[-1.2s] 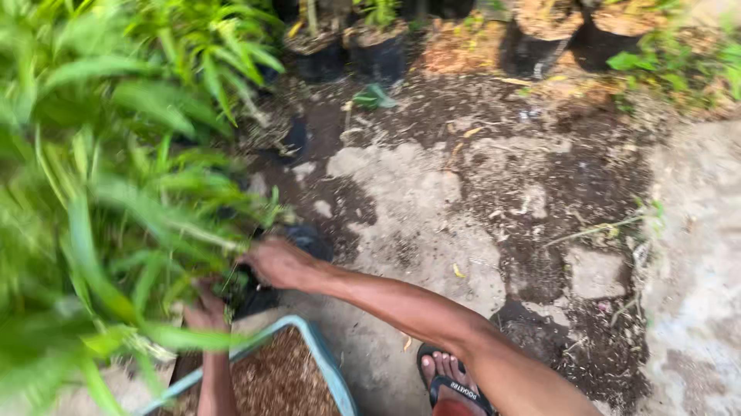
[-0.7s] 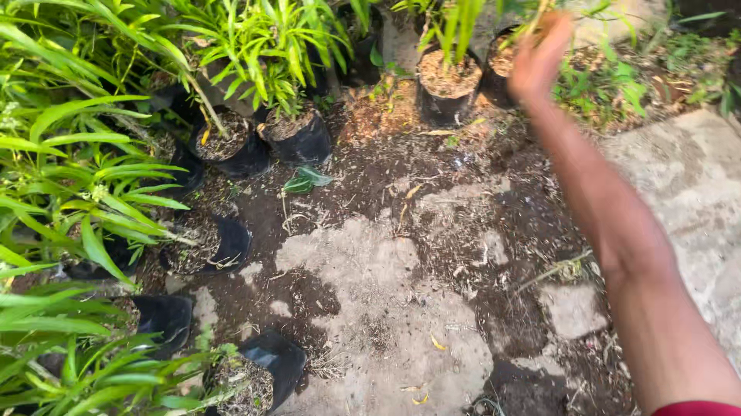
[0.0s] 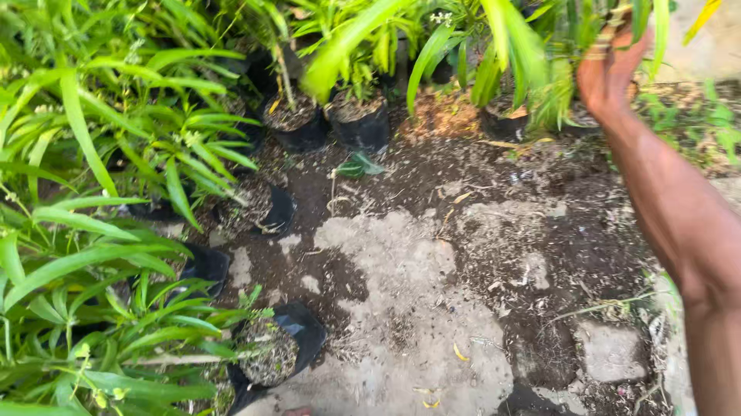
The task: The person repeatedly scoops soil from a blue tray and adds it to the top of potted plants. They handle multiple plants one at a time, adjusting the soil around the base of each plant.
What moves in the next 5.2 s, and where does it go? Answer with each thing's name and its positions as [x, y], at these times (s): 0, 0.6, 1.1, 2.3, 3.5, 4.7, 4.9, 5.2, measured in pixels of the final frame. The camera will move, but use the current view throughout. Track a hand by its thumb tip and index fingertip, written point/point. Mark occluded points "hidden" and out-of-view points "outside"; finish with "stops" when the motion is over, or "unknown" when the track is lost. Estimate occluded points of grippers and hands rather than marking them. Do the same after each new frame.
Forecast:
small plant in black bag: [507, 104] [528, 177] [414, 257] [340, 271] stops
tall leafy plant in black bag: [575, 102] [532, 73] [341, 215] hidden [272, 219] stops
long-leaved plant in black bag: [214, 389] [255, 366] [291, 344] hidden hidden hidden hidden hidden
bunch of leafy weeds: [697, 121] [697, 121] [697, 121] [697, 121] [692, 139] outside outside outside
left hand: [310, 391]/[310, 386] [310, 391]/[303, 362] [287, 311]/[282, 309] [318, 331]/[309, 338] [441, 284]/[421, 273] [458, 191]/[470, 194] [459, 194]/[466, 200] [423, 222]/[432, 225]
right hand: [617, 20]/[632, 3] [526, 36]/[523, 25] [350, 172]/[356, 176] [465, 281]/[473, 238] [663, 163]/[661, 151] [734, 117]/outside [700, 112]/[721, 103] [705, 69]/[734, 54]

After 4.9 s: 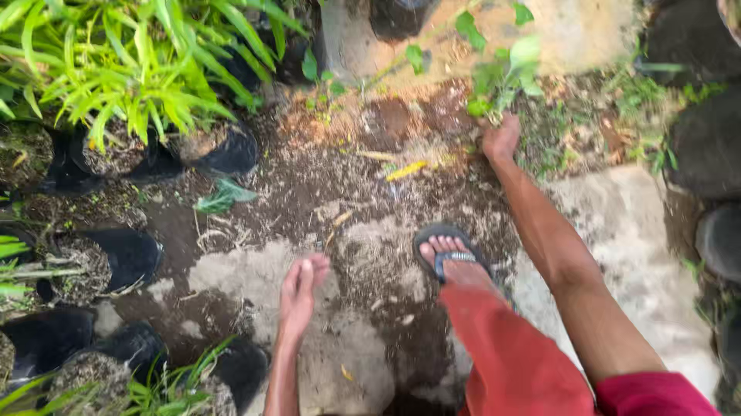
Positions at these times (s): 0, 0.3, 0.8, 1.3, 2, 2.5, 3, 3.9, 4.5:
bunch of leafy weeds: [504, 83] [481, 39] [323, 71] [228, 195] [366, 152] [503, 187] [464, 174] [465, 174] [426, 154]
left hand: [310, 264]/[324, 259] [289, 296]/[303, 290] [333, 259]/[348, 253] [278, 303]/[299, 293] [318, 244]/[332, 243] [367, 180]/[374, 186] [388, 184]/[397, 191] [370, 220]/[381, 227] [372, 225]/[382, 233]
right hand: [483, 124]/[494, 115] [474, 92]/[488, 78] [316, 104]/[317, 99] [254, 231]/[245, 225] [361, 195]/[360, 180] [493, 216]/[500, 204] [481, 204]/[475, 187] [467, 213]/[463, 200] [445, 179]/[446, 166]

